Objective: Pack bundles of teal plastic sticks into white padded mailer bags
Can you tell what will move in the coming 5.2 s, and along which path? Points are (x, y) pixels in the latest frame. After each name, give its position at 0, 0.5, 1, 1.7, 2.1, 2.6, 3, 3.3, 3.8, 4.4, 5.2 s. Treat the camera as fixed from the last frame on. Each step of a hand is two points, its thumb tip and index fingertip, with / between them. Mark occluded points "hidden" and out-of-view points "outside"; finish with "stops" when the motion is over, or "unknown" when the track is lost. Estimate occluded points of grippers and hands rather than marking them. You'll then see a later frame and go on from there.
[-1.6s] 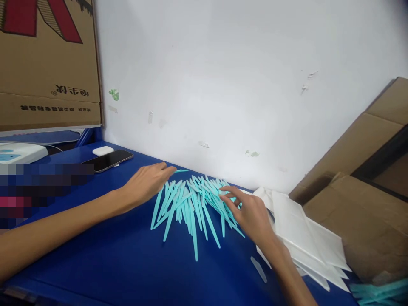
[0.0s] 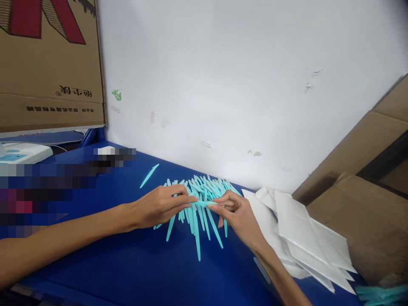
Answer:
teal plastic stick: (198, 204) (197, 199) (172, 187) hidden hidden hidden hidden hidden hidden hidden hidden
teal plastic stick: (149, 176) (149, 176) (149, 176) (153, 170) (158, 173) (181, 180) (194, 192) (198, 201) (198, 205) (199, 204) (170, 169)
clear plastic cap: (262, 270) (262, 270) (262, 270) (265, 278) (240, 268) (221, 210) (223, 205) (220, 208) (216, 212) (216, 203) hidden
left hand: (185, 206)/(197, 201) (186, 200)/(193, 194) (175, 184)/(165, 190) (154, 177)/(148, 173) (145, 177)/(150, 177) (170, 180)/(176, 183) (177, 188)/(186, 190) (175, 193)/(190, 196) (177, 197)/(192, 200) (188, 205)/(194, 203) (167, 177)/(164, 179)
right hand: (210, 205)/(216, 208) (211, 201)/(210, 201) (224, 196)/(219, 190) (259, 270)/(257, 263) (232, 262)/(232, 256) (224, 208)/(216, 209) (221, 209)/(218, 193) (217, 214)/(212, 190) (214, 215)/(207, 193) (212, 202)/(215, 191) (233, 168)/(230, 172)

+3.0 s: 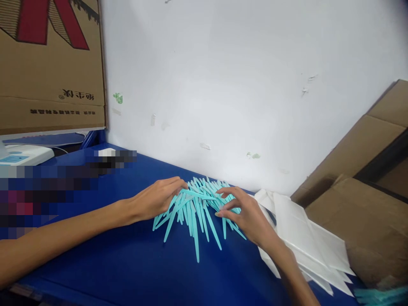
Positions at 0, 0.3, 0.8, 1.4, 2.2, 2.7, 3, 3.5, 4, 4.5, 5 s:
teal plastic stick: (193, 193) (197, 201) (196, 206) (197, 204) (170, 170) hidden hidden hidden hidden hidden hidden
clear plastic cap: (222, 207) (219, 209) (215, 213) (215, 204) hidden hidden hidden hidden hidden hidden hidden
left hand: (177, 190)/(186, 191) (175, 195)/(189, 198) (177, 198)/(191, 201) (188, 206)/(194, 204) (167, 179)/(164, 181) (166, 188)/(154, 198) (175, 190)/(161, 202) (178, 191)/(166, 201) (177, 191)/(166, 200) (171, 186)/(167, 188) (173, 185)/(167, 192)
right hand: (220, 211)/(217, 195) (216, 215)/(211, 192) (213, 217)/(207, 195) (211, 204)/(214, 193) (232, 170)/(230, 174) (227, 182)/(235, 190) (224, 185)/(234, 191) (220, 186)/(227, 190) (212, 189)/(218, 193) (216, 185)/(224, 189) (218, 189)/(222, 190)

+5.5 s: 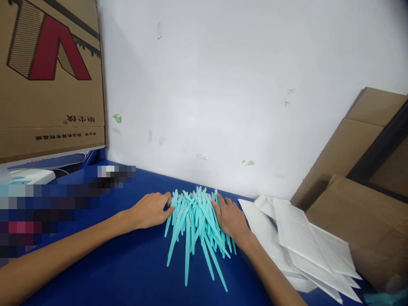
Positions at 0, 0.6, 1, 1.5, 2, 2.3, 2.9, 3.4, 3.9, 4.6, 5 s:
left hand: (175, 206)/(169, 206) (180, 209)/(176, 208) (181, 210)/(179, 206) (182, 211)/(181, 198) (188, 274)/(198, 209) (188, 280)/(203, 220) outside/(222, 261) (195, 302)/(219, 257) (194, 270)/(214, 244) (188, 235)/(201, 210) (188, 240)/(202, 213)
right hand: (214, 202)/(219, 196) (215, 202)/(221, 199) (217, 201)/(220, 205) (221, 198)/(228, 205) (222, 199)/(227, 206) stops

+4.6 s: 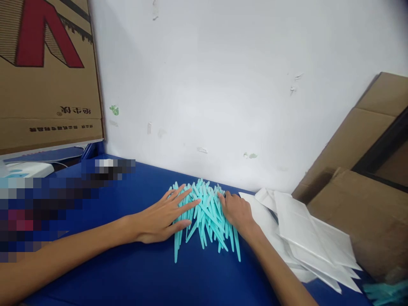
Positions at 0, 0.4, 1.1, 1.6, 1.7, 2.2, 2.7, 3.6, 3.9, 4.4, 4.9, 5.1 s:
left hand: (188, 226)/(201, 202) (188, 232)/(202, 205) (190, 233)/(206, 212) (191, 245)/(207, 216) (190, 251)/(207, 216) (191, 239)/(205, 217) (190, 242)/(206, 215) (186, 210)/(191, 189) (182, 208)/(184, 189) unknown

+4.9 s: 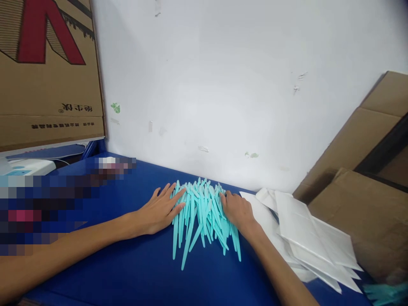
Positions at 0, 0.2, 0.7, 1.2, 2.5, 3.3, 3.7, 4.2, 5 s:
white padded mailer: (298, 228) (298, 228) (298, 228) (301, 223) (216, 175) (240, 206) (239, 207) (238, 209) (208, 256)
small bundle of teal sticks: hidden hidden hidden (151, 219) (162, 190) (166, 192) (165, 184) (168, 191) (168, 193)
left hand: (183, 206)/(186, 189) (183, 205)/(185, 188) (174, 193)/(169, 179) (167, 195)/(158, 199) (159, 191)/(162, 186) (165, 196)/(164, 192) (163, 189)/(163, 188) (177, 198)/(168, 189) (171, 198)/(165, 195)
right hand: (223, 194)/(227, 199) (222, 193)/(227, 200) (268, 179)/(281, 183) (276, 194)/(290, 197) (224, 189)/(223, 170) (237, 185)/(216, 192) (235, 187)/(217, 195) (234, 189)/(215, 198) (222, 206)/(209, 196)

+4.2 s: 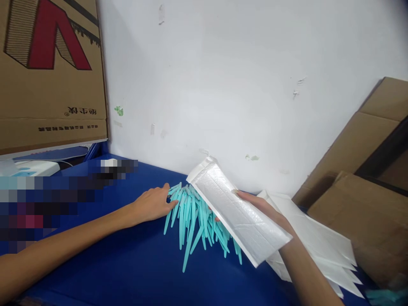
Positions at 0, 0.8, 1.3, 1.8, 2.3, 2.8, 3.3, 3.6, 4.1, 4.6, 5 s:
white padded mailer: (238, 212) (209, 258) (209, 258) (209, 258) (209, 258) (208, 260) (257, 223) (256, 223) (260, 230) stops
small bundle of teal sticks: (170, 193) (170, 195) (168, 194) (170, 188) (173, 183) (174, 182) (174, 182) (174, 185) (172, 190) (180, 187) (179, 186)
teal plastic stick: hidden hidden hidden hidden hidden hidden hidden hidden hidden (192, 183) (202, 184)
left hand: (178, 200)/(169, 191) (172, 200)/(166, 197) (167, 196)/(164, 198) (164, 194)/(165, 192) (172, 185)/(170, 189) (175, 184)/(174, 178) (177, 185)/(175, 188) (176, 188)/(172, 194) (168, 193)/(167, 196) (186, 189)/(184, 195) (186, 188)/(181, 198)
right hand: (234, 191)/(216, 200) (223, 208)/(209, 198) (217, 210)/(205, 205) (217, 208)/(206, 203) (212, 204)/(205, 204) (201, 239)/(212, 238) (253, 192)/(256, 203) (253, 191)/(257, 195) (242, 186)/(243, 191) (214, 188)/(214, 174) (222, 180)/(219, 181)

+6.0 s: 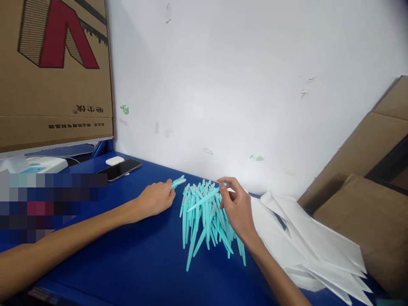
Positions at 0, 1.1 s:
left hand: (175, 190)/(171, 192) (188, 188)/(183, 198)
right hand: (222, 183)/(218, 183) (215, 186)/(210, 183)

